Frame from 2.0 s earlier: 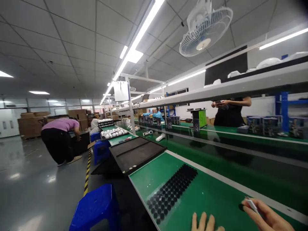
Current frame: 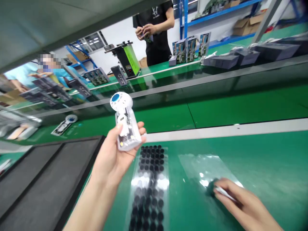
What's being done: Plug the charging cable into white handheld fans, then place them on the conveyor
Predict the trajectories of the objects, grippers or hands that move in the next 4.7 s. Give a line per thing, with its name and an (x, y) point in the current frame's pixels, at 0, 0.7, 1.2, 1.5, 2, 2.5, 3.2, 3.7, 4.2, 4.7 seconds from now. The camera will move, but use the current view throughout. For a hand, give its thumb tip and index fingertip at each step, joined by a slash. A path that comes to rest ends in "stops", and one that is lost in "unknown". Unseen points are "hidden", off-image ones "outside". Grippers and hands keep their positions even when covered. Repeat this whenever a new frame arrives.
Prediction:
white charging cable: (223, 192) hidden outside outside outside outside outside outside outside outside
white handheld fan: (125, 122) hidden outside outside (293, 188) (281, 184) (285, 189) (291, 188) (286, 187) (279, 187)
black round sticker: (212, 188) hidden hidden hidden hidden hidden (287, 173) (304, 201) (292, 197) (287, 199)
left hand: (122, 126)/(130, 119) outside outside/(288, 207) outside/(291, 183) (303, 197)/(262, 176) (286, 196)/(255, 175) (292, 198)/(258, 177) (300, 210)/(265, 174) (299, 210)/(264, 174) (288, 193)/(261, 174)

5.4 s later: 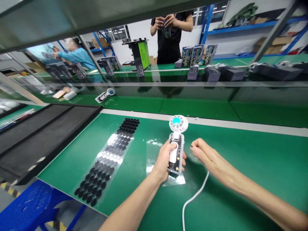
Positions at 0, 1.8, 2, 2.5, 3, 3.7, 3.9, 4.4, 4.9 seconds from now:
white charging cable: (197, 193) hidden hidden hidden (210, 165) (213, 222) (213, 224) (211, 223) (186, 216)
white handheld fan: (177, 144) (126, 98) (151, 85) (179, 103) stops
white handheld fan: (105, 95) (105, 95) (105, 95) (120, 97) (161, 121) (183, 166) (181, 168) (102, 142) (151, 137)
left hand: (177, 144)/(180, 145) (146, 120)/(143, 121) (156, 104)/(154, 105) (121, 96)/(118, 96) (157, 125)/(164, 127) (191, 168)/(181, 150) (191, 175)/(180, 151) (121, 143)/(116, 140) (159, 141)/(152, 135)

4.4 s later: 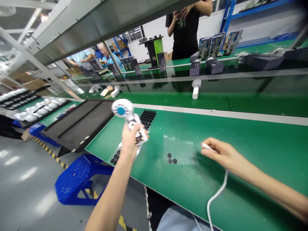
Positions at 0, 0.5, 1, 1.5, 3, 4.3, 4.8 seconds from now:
white charging cable: (220, 191) (197, 188) (197, 182) (207, 160) (200, 169) hidden (218, 139)
white handheld fan: (131, 121) (166, 123) (166, 124) (188, 132) (178, 130) (187, 87) (187, 87)
white handheld fan: (116, 91) (116, 91) (116, 91) (116, 91) (116, 91) (133, 87) (177, 98)
black round sticker: (169, 155) (172, 152) (176, 149) (194, 121) (181, 133) hidden hidden
left hand: (144, 124)/(139, 123) (173, 128)/(167, 123) (173, 129)/(167, 121) (194, 145)/(188, 131) (185, 134)/(183, 126) (138, 93)/(134, 92) (159, 113)/(169, 107)
right hand: (201, 149)/(204, 154) (172, 155)/(170, 156) (178, 146)/(180, 151) (194, 120)/(195, 123) (195, 138)/(180, 135) unknown

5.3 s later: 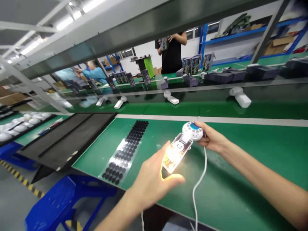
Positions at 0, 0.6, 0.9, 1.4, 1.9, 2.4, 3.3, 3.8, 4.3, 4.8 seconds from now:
white charging cable: (200, 180) (197, 204) (193, 202) (187, 167) (186, 169) (185, 171) (190, 146) (191, 152) (193, 160) (195, 171)
white handheld fan: (181, 146) (161, 135) (162, 135) (168, 135) (167, 136) (167, 137) (161, 132) (176, 98) stops
white handheld fan: (120, 102) (120, 102) (120, 102) (120, 102) (120, 102) (120, 102) (120, 102) (139, 99) (157, 111) (173, 132)
black round sticker: hidden (172, 167) (171, 156) (171, 137) (171, 139) hidden hidden hidden hidden hidden
left hand: (181, 171)/(171, 141) (169, 135)/(166, 135) (172, 139)/(166, 137) (176, 143)/(173, 138) (176, 146)/(174, 139) (177, 144)/(174, 138) (165, 130)/(166, 134) (147, 99)/(145, 98) (154, 113)/(162, 116) (170, 135)/(184, 144)
right hand: (192, 122)/(200, 131) (174, 167)/(171, 169) (173, 165)/(173, 171) (175, 134)/(175, 139) (174, 136)/(174, 142) (175, 138)/(173, 142) (185, 146)/(180, 143) unknown

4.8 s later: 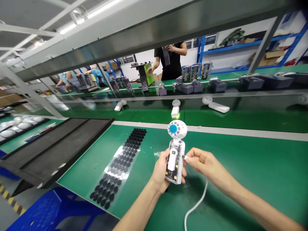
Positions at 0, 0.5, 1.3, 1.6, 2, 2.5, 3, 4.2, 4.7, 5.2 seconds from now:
white charging cable: (201, 200) (204, 205) outside outside outside (190, 182) (190, 184) (188, 186) hidden hidden
white handheld fan: (175, 152) (178, 158) (129, 143) (162, 139) (162, 140) (172, 139) (171, 140) (167, 142) (171, 125) (171, 100)
black round sticker: (165, 189) (165, 189) (165, 189) (166, 186) (169, 167) (172, 143) (173, 144) (168, 145) hidden hidden
left hand: (170, 149)/(186, 160) (189, 169)/(182, 159) (130, 143)/(136, 144) (167, 137)/(166, 139) (169, 141)/(166, 141) (179, 151)/(174, 140) (179, 153)/(175, 141) (173, 145)/(173, 143) (171, 126)/(176, 129) (169, 134)/(163, 126)
right hand: (184, 156)/(188, 164) (184, 165)/(191, 173) (192, 188)/(197, 193) (170, 185)/(167, 186) (171, 182)/(171, 189) (176, 142)/(177, 147) (176, 142)/(173, 147) (182, 153)/(167, 145) unknown

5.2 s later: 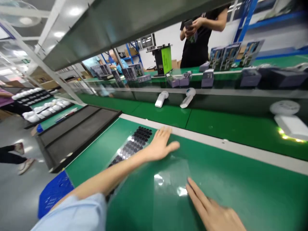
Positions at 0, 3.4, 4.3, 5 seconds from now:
white handheld fan: (161, 99) (193, 135) outside (211, 165)
left hand: (178, 144)/(172, 130) (193, 129)/(204, 139) unknown

